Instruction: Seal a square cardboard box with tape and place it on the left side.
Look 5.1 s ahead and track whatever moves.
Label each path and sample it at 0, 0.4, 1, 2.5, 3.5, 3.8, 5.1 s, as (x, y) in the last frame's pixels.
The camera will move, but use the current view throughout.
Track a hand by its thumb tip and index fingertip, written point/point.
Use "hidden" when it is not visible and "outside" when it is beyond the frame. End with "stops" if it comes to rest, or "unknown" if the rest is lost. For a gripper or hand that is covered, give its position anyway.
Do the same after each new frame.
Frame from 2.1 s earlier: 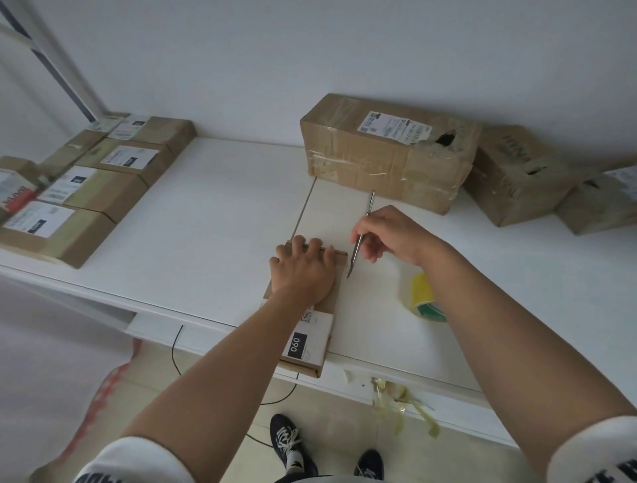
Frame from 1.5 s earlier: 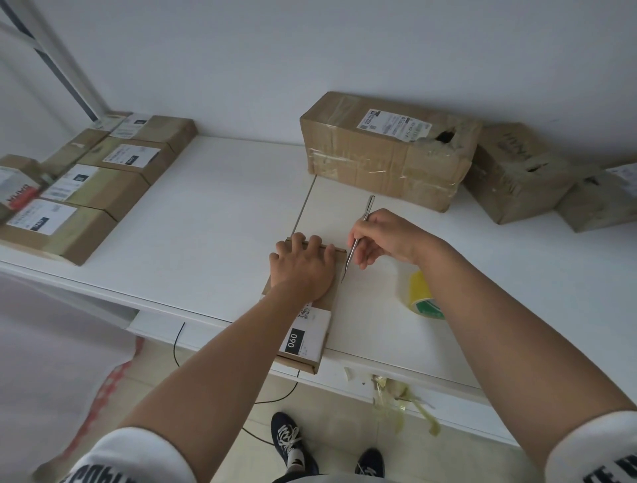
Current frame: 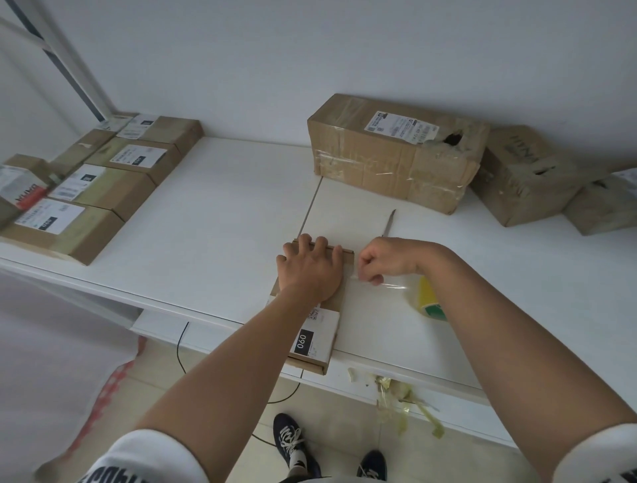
flat cardboard box with 060 label: (316, 312) (303, 304) (300, 304) (228, 292) (206, 211) (192, 208) (202, 139)
left hand: (336, 247)/(322, 246) (332, 243)/(313, 237) (345, 267)/(319, 231) (199, 235)/(222, 235) (116, 211)/(115, 188) (110, 198)/(113, 183) (113, 198)/(115, 183)
right hand: (362, 279)/(369, 283) (363, 280)/(374, 283) (360, 275)/(385, 272) (258, 235)/(261, 248) (221, 210)/(248, 215) (169, 241)/(192, 222) (180, 171)/(190, 145)

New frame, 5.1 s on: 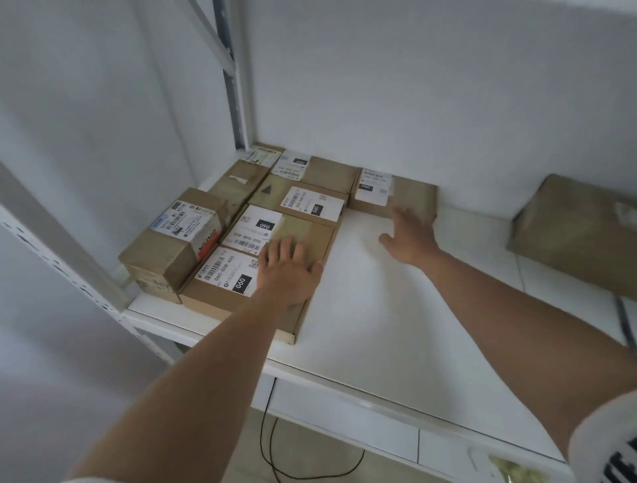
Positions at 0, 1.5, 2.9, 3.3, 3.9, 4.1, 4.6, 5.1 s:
HYNA cardboard box: outside outside outside (563, 353) (591, 368) (607, 367) (604, 363) (604, 363)
left hand: (317, 259)/(303, 237) outside outside outside outside/(630, 381) outside/(635, 373) outside outside
right hand: (382, 233)/(391, 203) outside outside outside outside outside outside outside

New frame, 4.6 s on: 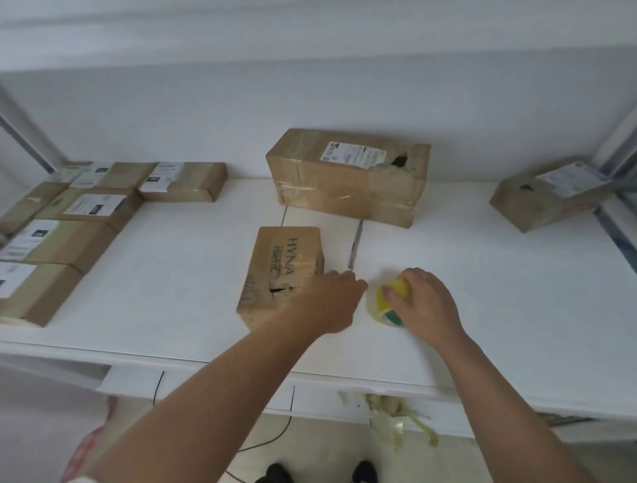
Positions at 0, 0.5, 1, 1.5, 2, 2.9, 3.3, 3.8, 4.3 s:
yellow tape roll: (396, 302) (399, 305) (412, 310) (421, 309) (379, 275) (344, 272) (342, 279) (338, 282) (333, 284)
left hand: (345, 293)/(361, 277) (357, 310)/(362, 294) (351, 309)/(350, 300) (347, 283)/(344, 292) (286, 270)/(292, 273) (240, 270)/(242, 269) (240, 277)/(239, 271) (240, 280)/(237, 266) (244, 282)/(230, 268)
right hand: (386, 288)/(400, 293) (400, 295)/(410, 297) (417, 301)/(434, 311) (430, 299)/(446, 310) (387, 269)/(401, 271) (328, 264)/(353, 266) (322, 271)/(345, 272) (312, 274)/(341, 272) (310, 277)/(334, 272)

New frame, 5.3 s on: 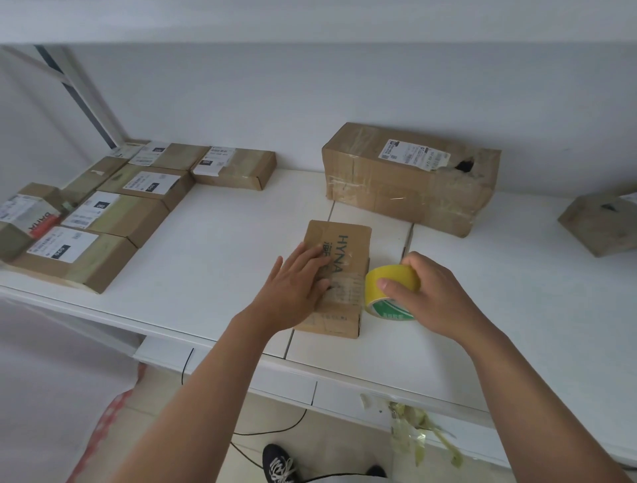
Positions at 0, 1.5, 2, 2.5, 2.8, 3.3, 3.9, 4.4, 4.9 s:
yellow tape roll: (392, 292) (386, 290) (365, 256) (343, 259) (342, 255) (376, 252) (395, 248) (385, 253) (425, 261)
HYNA cardboard box: (333, 279) (329, 275) (337, 263) (346, 274) (344, 269) (354, 268) stops
left hand: (326, 278)/(328, 255) (360, 256)/(344, 224) (316, 236)/(314, 211) (317, 277)/(314, 241) (341, 306)/(334, 250) (352, 293)/(338, 257) (365, 288)/(342, 238) (388, 286)/(353, 237) (381, 290)/(354, 238)
right hand: (381, 281)/(403, 282) (380, 295)/(392, 281) (367, 268)/(371, 273) (359, 268)/(370, 243) (344, 268)/(365, 243) (386, 255)/(394, 240) (398, 254)/(408, 235) (386, 260)/(386, 266) (431, 265)/(427, 259)

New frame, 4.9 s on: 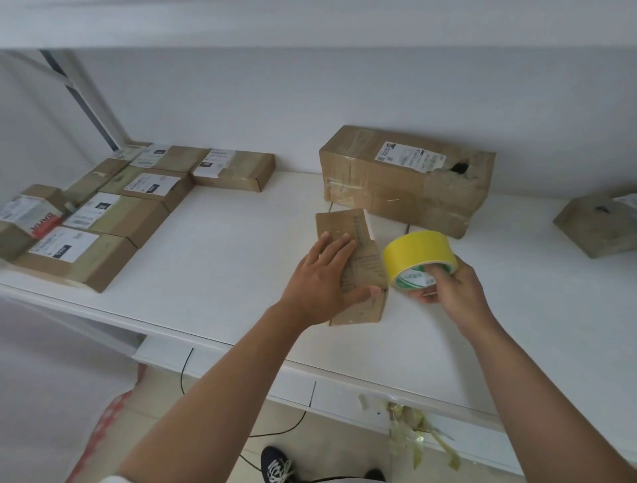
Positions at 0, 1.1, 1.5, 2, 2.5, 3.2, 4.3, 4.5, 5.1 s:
yellow tape roll: (419, 261) (412, 273) (360, 255) (326, 262) (371, 262) (350, 263) (366, 264) (364, 263) (401, 275)
HYNA cardboard box: (351, 267) (348, 267) (329, 265) (337, 264) stops
left hand: (375, 290)/(350, 238) (379, 243)/(380, 221) (320, 232)/(332, 214) (336, 289)/(332, 253) (333, 290)/(328, 251) (324, 287)/(320, 243) (340, 241)/(337, 218) (346, 244)/(332, 216) (348, 235)/(334, 218)
right hand: (426, 265)/(421, 259) (399, 284)/(399, 291) (346, 269)/(346, 266) (337, 266)/(362, 252) (381, 262)/(387, 250) (360, 267)/(372, 256) (373, 273)/(376, 268) (365, 269)/(374, 261) (414, 281)/(418, 272)

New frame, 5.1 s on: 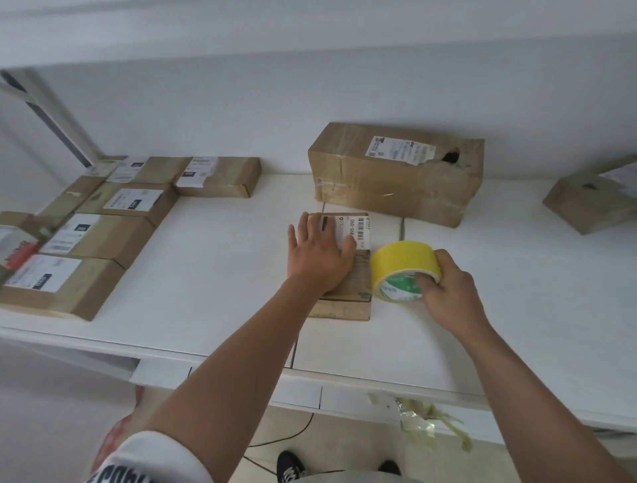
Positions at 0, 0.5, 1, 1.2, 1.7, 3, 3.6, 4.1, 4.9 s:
yellow tape roll: (405, 271) (405, 280) (378, 265) (355, 239) (341, 259) (373, 250) (385, 251) (378, 252) (397, 249)
HYNA cardboard box: (338, 267) (337, 266) (322, 260) (311, 257) (339, 265) stops
left hand: (347, 235)/(331, 218) (362, 244)/(353, 225) (343, 237)/(327, 208) (304, 227)/(301, 207) (318, 269)/(313, 230) (355, 293)/(334, 257) (326, 263)/(332, 252) (341, 266)/(336, 243) (339, 264)/(337, 234)
right hand: (420, 276)/(422, 266) (409, 284)/(413, 280) (371, 276)/(375, 271) (344, 259)/(347, 254) (350, 267)/(358, 240) (379, 249)/(378, 238) (379, 261)/(379, 259) (381, 260)/(377, 259) (404, 250)/(403, 255)

